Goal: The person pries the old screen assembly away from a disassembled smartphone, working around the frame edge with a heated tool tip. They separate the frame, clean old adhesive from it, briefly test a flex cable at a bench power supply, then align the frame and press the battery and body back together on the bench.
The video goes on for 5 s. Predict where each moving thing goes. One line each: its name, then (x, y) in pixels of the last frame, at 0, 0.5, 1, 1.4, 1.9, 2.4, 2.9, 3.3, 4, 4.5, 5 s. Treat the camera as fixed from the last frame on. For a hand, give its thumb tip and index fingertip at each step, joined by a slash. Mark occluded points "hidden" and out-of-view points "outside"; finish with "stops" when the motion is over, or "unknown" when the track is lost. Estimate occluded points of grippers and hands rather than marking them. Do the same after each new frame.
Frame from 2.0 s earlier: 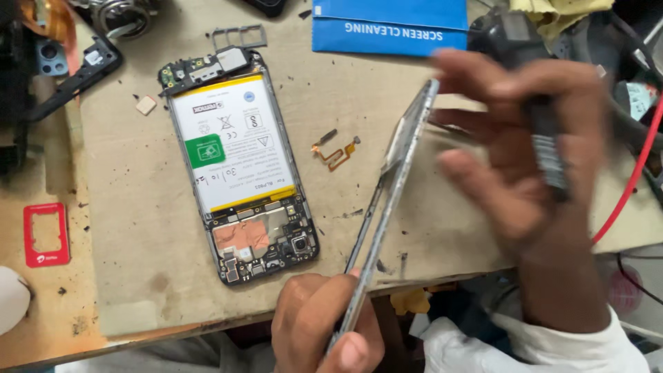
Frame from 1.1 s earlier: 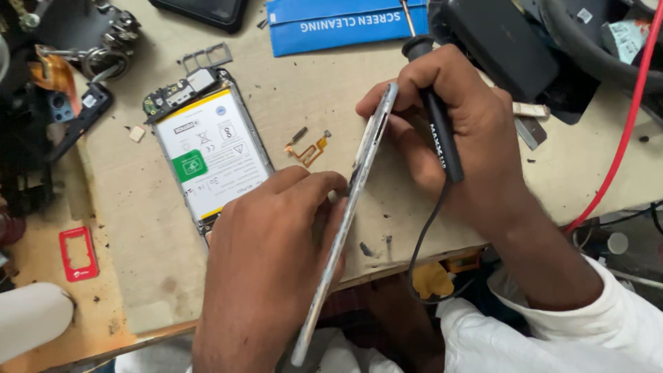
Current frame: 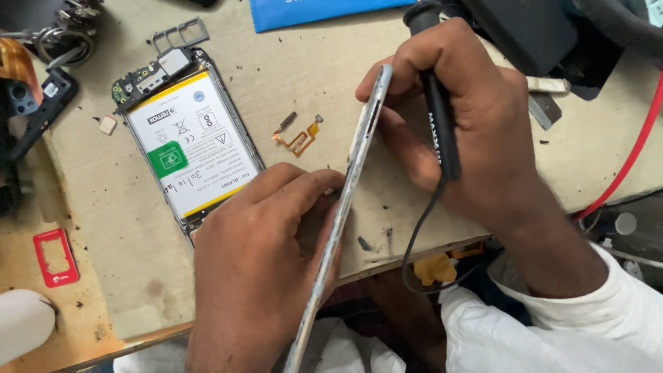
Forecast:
silver phone frame: (342, 207) (314, 246) (238, 248) (170, 286) (71, 339) outside outside outside outside outside outside
black soldering iron: (434, 81) (401, 129) (312, 131) (241, 176) (116, 261) (5, 98) (28, 140) (91, 311) (174, 356) (152, 361) (147, 363)
left hand: (337, 213)/(338, 184) (315, 246)/(310, 221) (243, 247)/(227, 223) (184, 286)/(174, 245) (94, 333)/(74, 303) (8, 236)/outside outside outside outside outside outside
right hand: (373, 102)/(402, 81) (344, 146)/(370, 134) (271, 148)/(277, 131) (205, 185)/(195, 175) (91, 253)/(73, 260) (9, 154)/outside (15, 182)/outside (58, 342)/(102, 243) (164, 353)/(156, 322) (138, 359)/(135, 326) (128, 360)/(132, 327)

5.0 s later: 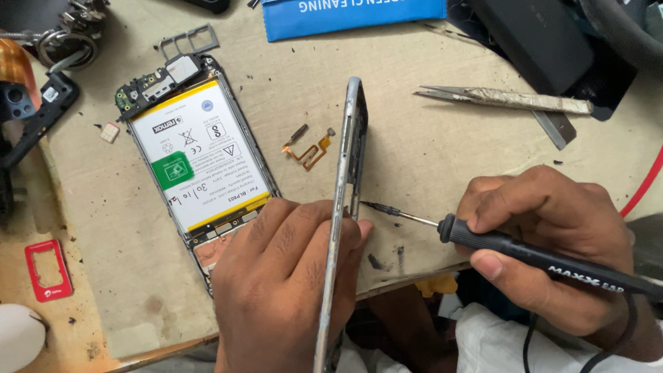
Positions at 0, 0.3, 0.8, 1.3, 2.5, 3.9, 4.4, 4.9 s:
left hand: (362, 228)/(345, 227) (363, 225)/(348, 225) (365, 225)/(349, 221) (362, 224)/(345, 227) (362, 219)/(332, 208) (366, 220)/(359, 143) (372, 214)/(360, 141) (373, 215)/(362, 142)

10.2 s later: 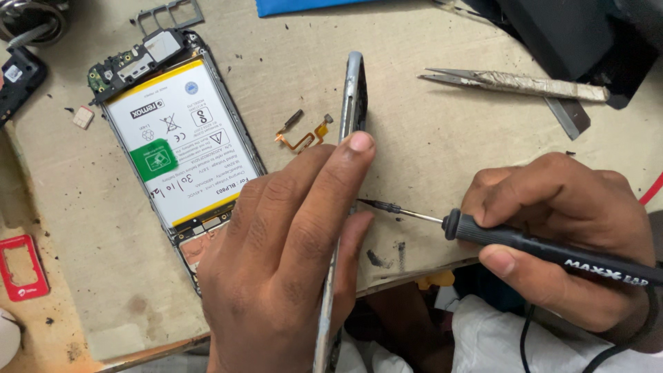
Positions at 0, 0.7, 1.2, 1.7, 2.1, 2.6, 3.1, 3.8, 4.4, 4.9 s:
silver phone frame: (340, 209) (342, 209) (362, 206) (369, 190) (361, 199) (361, 223) (341, 197) (345, 190) (379, 218) (376, 221)
black soldering iron: (520, 242) (524, 235) (524, 245) (566, 233) (565, 219) (612, 194) (635, 99) (488, 119) (516, 137) (442, 106)
left hand: (375, 213)/(359, 134) (377, 206)/(365, 130) (380, 208)/(372, 144) (395, 242)/(352, 150) (363, 222)/(334, 153) (415, 287)/(363, 244) (403, 258)/(386, 242) (406, 240)/(384, 217) (322, 218)/(303, 149) (327, 251)/(299, 238)
right hand: (491, 245)/(489, 216) (502, 240)/(499, 211) (523, 258)/(527, 223) (561, 261)/(552, 234) (595, 238)/(596, 192) (636, 210)/(604, 210) (649, 166)/(588, 141) (447, 140)/(454, 124) (467, 177)/(468, 142) (407, 154)/(403, 102)

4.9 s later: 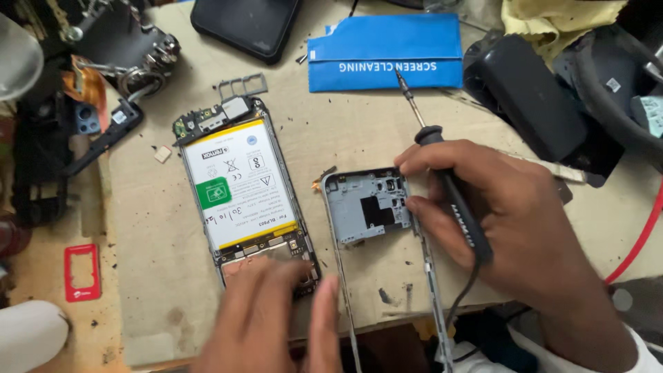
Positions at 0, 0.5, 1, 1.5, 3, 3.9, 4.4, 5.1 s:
silver phone frame: (381, 264) (397, 257) (396, 211) (401, 206) (400, 214) (404, 211) (396, 216) (403, 214)
black soldering iron: (443, 171) (440, 139) (451, 126) (468, 114) (453, 120) (455, 124) (457, 121) (552, 238)
left hand: (333, 288)/(310, 274) (409, 339)/(385, 318) (383, 320)/(388, 308) (409, 329)/(402, 321) (380, 236)/(376, 197) (389, 231)/(383, 185) (387, 232)/(388, 183) (393, 229)/(394, 184)
right hand: (412, 207)/(410, 165) (415, 183)/(409, 142) (416, 171)/(424, 121) (400, 182)/(433, 103) (386, 174)/(418, 105) (391, 176)/(421, 111) (441, 144)/(425, 109) (567, 243)/(564, 211)

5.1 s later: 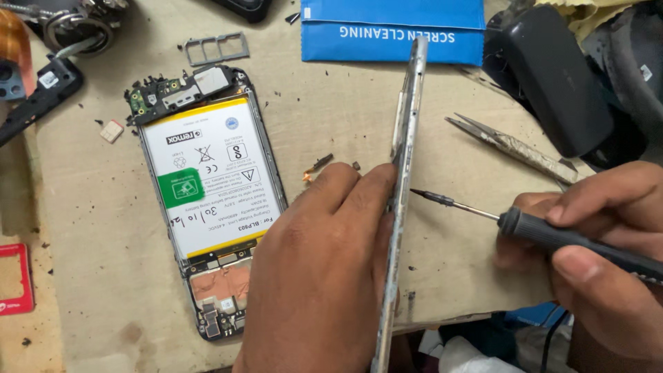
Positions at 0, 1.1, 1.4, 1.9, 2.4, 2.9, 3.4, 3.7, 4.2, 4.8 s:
black soldering iron: (549, 233) (541, 237) (542, 235) (542, 236) (542, 237) (537, 238) (535, 245) stops
left hand: (387, 221)/(391, 172) (387, 219)/(390, 178) (387, 220)/(388, 182) (386, 219)/(388, 183) (384, 219)/(387, 181) (381, 222)/(390, 178) (381, 238)/(394, 187) stops
right hand: (565, 239)/(563, 206) (550, 239)/(547, 202) (549, 233)/(547, 199) (552, 235)/(550, 201) (551, 234)/(547, 201) (538, 243)/(538, 212) (548, 249)/(553, 223) (543, 246)/(546, 213) (547, 245)/(544, 211) (547, 242)/(546, 211)

